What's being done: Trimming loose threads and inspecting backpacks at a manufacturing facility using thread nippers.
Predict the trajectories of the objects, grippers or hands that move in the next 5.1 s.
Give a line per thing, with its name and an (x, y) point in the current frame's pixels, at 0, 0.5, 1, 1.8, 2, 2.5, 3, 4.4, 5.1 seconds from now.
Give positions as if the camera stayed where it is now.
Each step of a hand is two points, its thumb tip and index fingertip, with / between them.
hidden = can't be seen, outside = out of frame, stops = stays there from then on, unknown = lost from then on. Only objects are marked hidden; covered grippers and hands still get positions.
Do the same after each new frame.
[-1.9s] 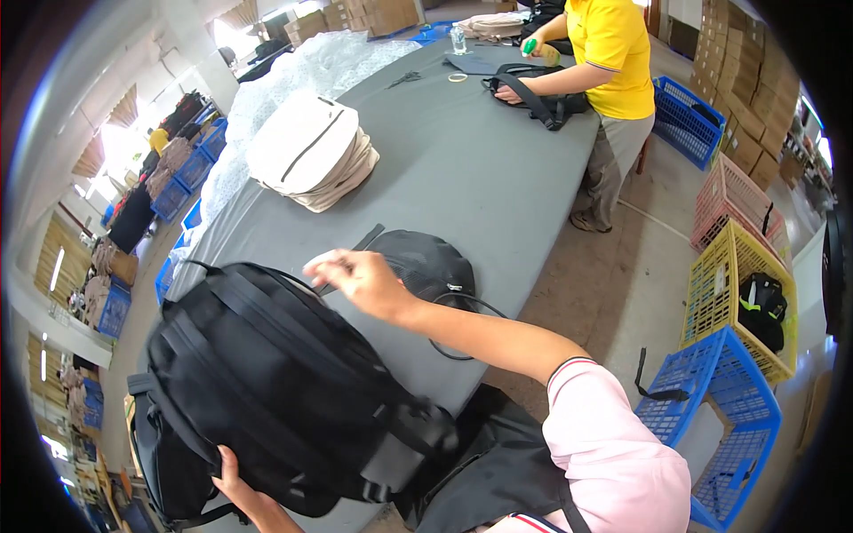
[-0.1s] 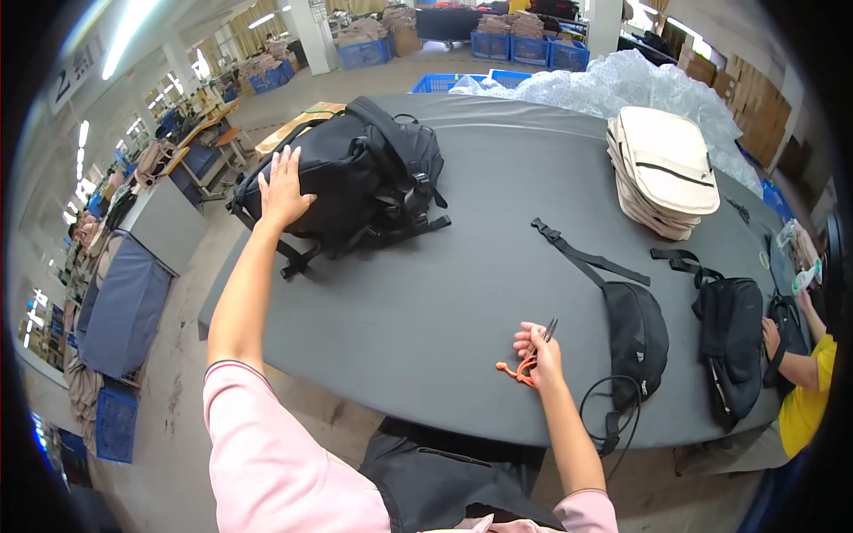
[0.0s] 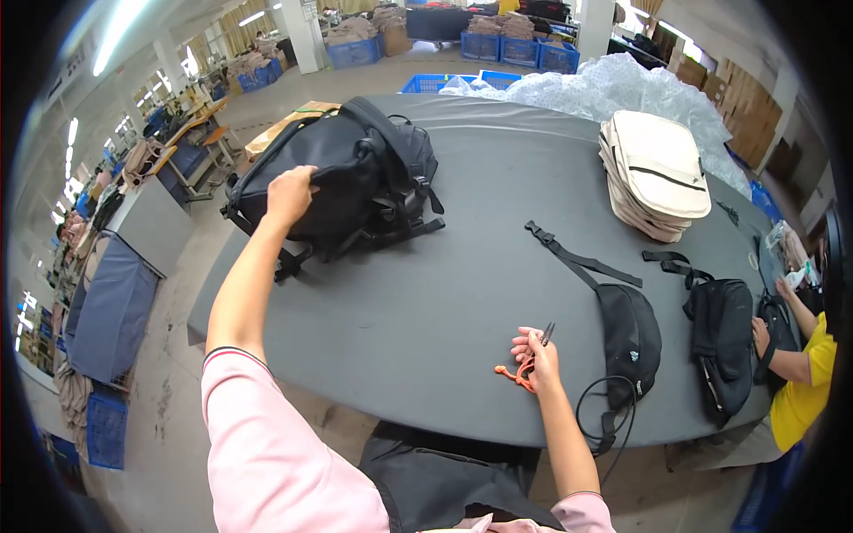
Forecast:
black backpack: (327, 173) (443, 372) (465, 375) (479, 334) (482, 328) (478, 305) (476, 300) (472, 301) (470, 308)
thread nippers with orange cord: (544, 340) (597, 325) (529, 357) (506, 287) (530, 283) (516, 289) (516, 289) (514, 285) (532, 272)
left hand: (317, 188)/(313, 168) (431, 465)/(461, 438) (477, 352)/(477, 352) (500, 272)/(505, 272) (501, 271)/(506, 270) (502, 272)/(506, 272) (500, 272)/(505, 272) (490, 260)/(498, 264) (484, 256)/(493, 257)
right hand: (533, 331)/(521, 330) (600, 300)/(589, 296) (502, 366)/(510, 346) (508, 288)/(508, 282) (518, 282)/(520, 284) (516, 295)/(517, 286) (518, 293)/(518, 285) (507, 288)/(514, 283) (512, 279)/(519, 277)

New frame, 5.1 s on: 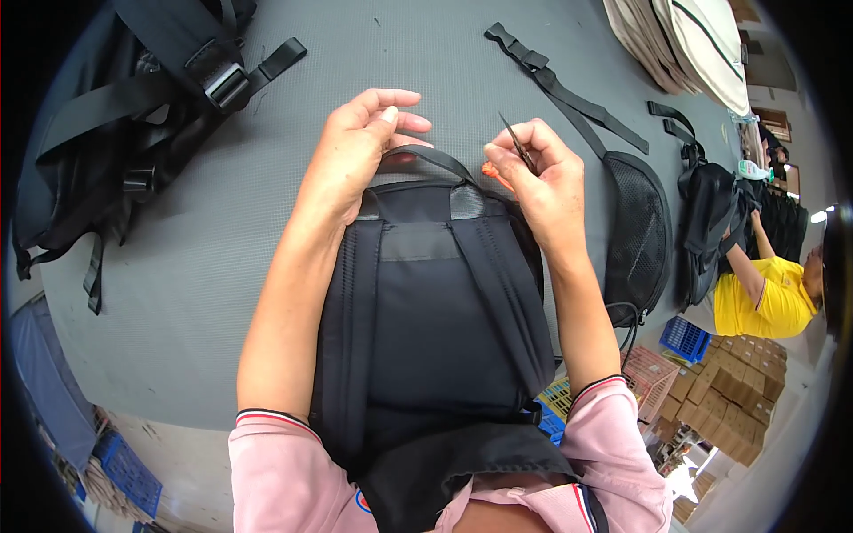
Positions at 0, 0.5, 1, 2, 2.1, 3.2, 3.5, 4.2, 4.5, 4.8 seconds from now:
black backpack: (426, 317) (428, 315) (416, 321) (414, 316) (412, 316) (403, 323) (402, 323) (425, 318) (424, 313) (422, 311)
thread nippers with orange cord: (521, 148) (525, 148) (488, 152) (465, 140) (452, 135) (403, 178) (409, 175) (485, 169) (492, 170) (503, 173)
left hand: (399, 108)/(419, 101) (385, 98)/(404, 90) (358, 182)/(383, 149) (389, 183)/(367, 157) (383, 182)/(363, 155) (381, 191)/(382, 176) (380, 189)/(384, 175) (455, 146)/(461, 154) (461, 139)/(459, 141) (454, 137)/(458, 127)
right hand: (477, 159)/(491, 154) (484, 149)/(487, 143) (443, 188)/(454, 167) (433, 153)/(435, 132) (430, 146)/(434, 128) (425, 185)/(417, 164) (430, 182)/(425, 161) (465, 183)/(461, 180) (461, 187)/(459, 185) (473, 173)/(475, 166)

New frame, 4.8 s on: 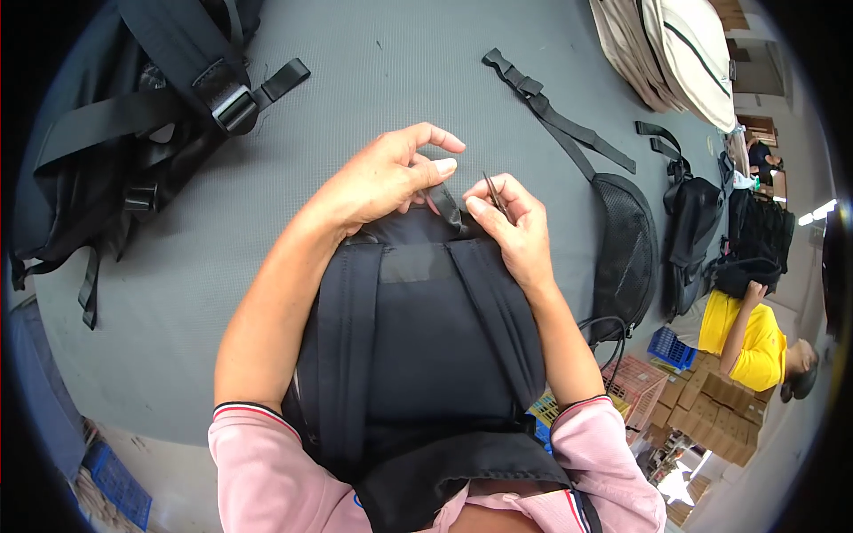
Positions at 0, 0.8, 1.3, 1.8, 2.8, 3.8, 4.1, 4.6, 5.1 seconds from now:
black backpack: (420, 333) (409, 333) (449, 349) (444, 344) (452, 351) (415, 334) (415, 333) (446, 345) (448, 368)
thread nippers with orange cord: (497, 200) (490, 191) (444, 201) (431, 216) (487, 206) (482, 215) (481, 205) (515, 307) (531, 318)
left hand: (452, 166)/(454, 154) (447, 169)/(442, 136) (423, 172)/(427, 143) (430, 169)/(423, 143) (448, 169)/(451, 142) (448, 170)/(448, 146) (446, 167)/(444, 143) (397, 155)/(400, 121) (319, 249)/(312, 212)
right hand: (469, 200)/(470, 193) (465, 199)/(465, 188) (424, 213)/(438, 205) (411, 222)/(448, 213) (461, 218)/(477, 193) (486, 225)/(489, 204) (481, 215)/(485, 196) (497, 310)/(503, 301) (510, 337)/(508, 317)

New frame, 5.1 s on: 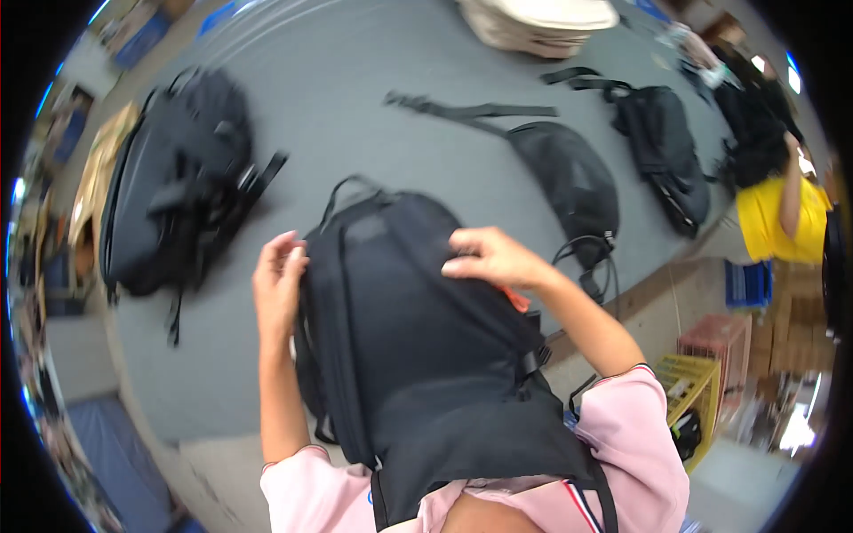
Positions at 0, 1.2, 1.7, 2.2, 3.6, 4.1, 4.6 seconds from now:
black backpack: (413, 313) (392, 341) (390, 344) (399, 332) (408, 336) (401, 349) (401, 367)
thread nippers with orange cord: (462, 255) (472, 291) (475, 300) (527, 339) (433, 288) (497, 295) (382, 293)
left hand: (304, 250)/(299, 235) (353, 381)/(345, 386) (352, 385)/(346, 383) (369, 453)/(361, 431) (403, 359)/(396, 342) (402, 339)/(386, 322) (440, 391)/(409, 374)
right hand: (444, 271)/(449, 263) (455, 307)/(453, 303) (459, 312)/(464, 304) (509, 366)/(516, 341) (418, 289)/(430, 263) (459, 285)/(470, 261) (375, 317)/(356, 307)

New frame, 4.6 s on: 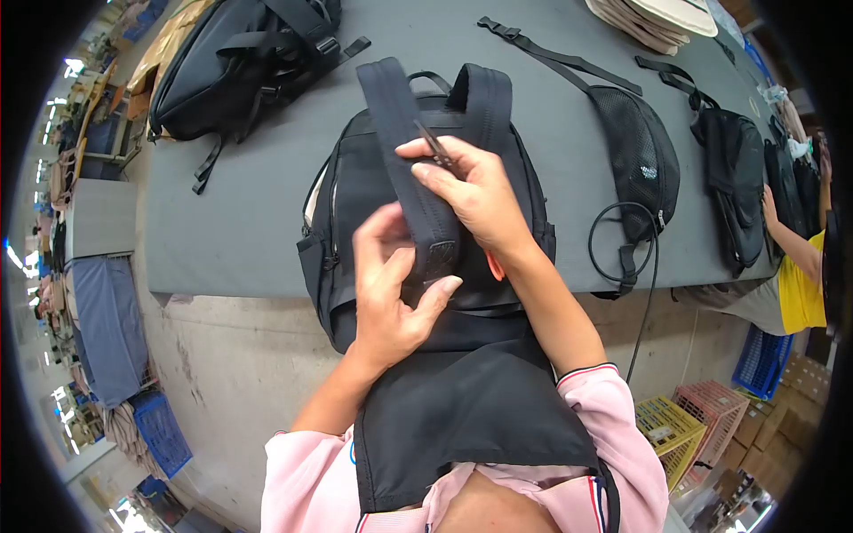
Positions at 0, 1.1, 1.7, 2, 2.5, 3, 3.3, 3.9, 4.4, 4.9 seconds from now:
black backpack: (426, 233) (419, 210) (428, 207) (430, 206) (429, 207) (429, 207) (433, 206) (430, 206) (496, 225) (482, 212)
thread nippers with orange cord: (439, 151) (507, 232) (494, 242) (492, 241) (490, 244) (491, 244) (482, 223) (489, 241) (477, 241) (449, 219)
left hand: (457, 278)/(433, 245) (461, 267)/(445, 232) (462, 262)/(445, 227) (465, 264)/(448, 229) (467, 266)/(450, 230) (466, 264)/(450, 230) (472, 264)/(454, 232) (464, 260)/(447, 229) (438, 253)/(431, 224) (393, 251)/(413, 266)
right hand: (421, 171)/(406, 157) (489, 238)/(502, 214) (485, 251)/(497, 225) (483, 248)/(494, 224) (489, 252)/(499, 229) (485, 251)/(496, 229) (479, 245)/(487, 228) (482, 248)/(494, 228) (474, 246)/(480, 232) (434, 217)/(419, 218)

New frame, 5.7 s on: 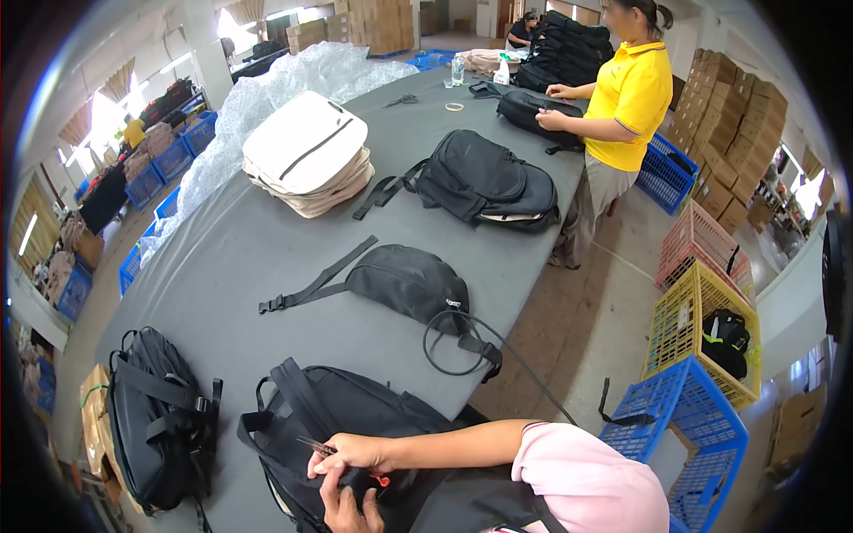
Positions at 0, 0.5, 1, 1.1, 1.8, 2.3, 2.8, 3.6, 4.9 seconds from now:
black backpack: (367, 440) (358, 443) (318, 467) (318, 471) (318, 473) (324, 476) (332, 477) (338, 487) (321, 494)
thread nippers with orange cord: (320, 448) (330, 479) (347, 460) (345, 460) (342, 466) (348, 460) (341, 483) (325, 464) (343, 505)
left hand: (366, 489)/(352, 478) (345, 490)/(323, 474) (337, 482)/(324, 465) (336, 485)/(320, 467) (344, 488)/(332, 469) (318, 481)/(309, 462) (276, 449)/(288, 442) (343, 532)/(339, 532) (353, 526)/(344, 507)
right hand: (317, 469)/(313, 472) (327, 477)/(331, 468) (347, 466)/(336, 451) (349, 469)/(336, 454) (348, 468)/(336, 458) (349, 468)/(333, 458) (337, 496)/(342, 483) (329, 478)/(320, 468) (351, 506)/(334, 502)

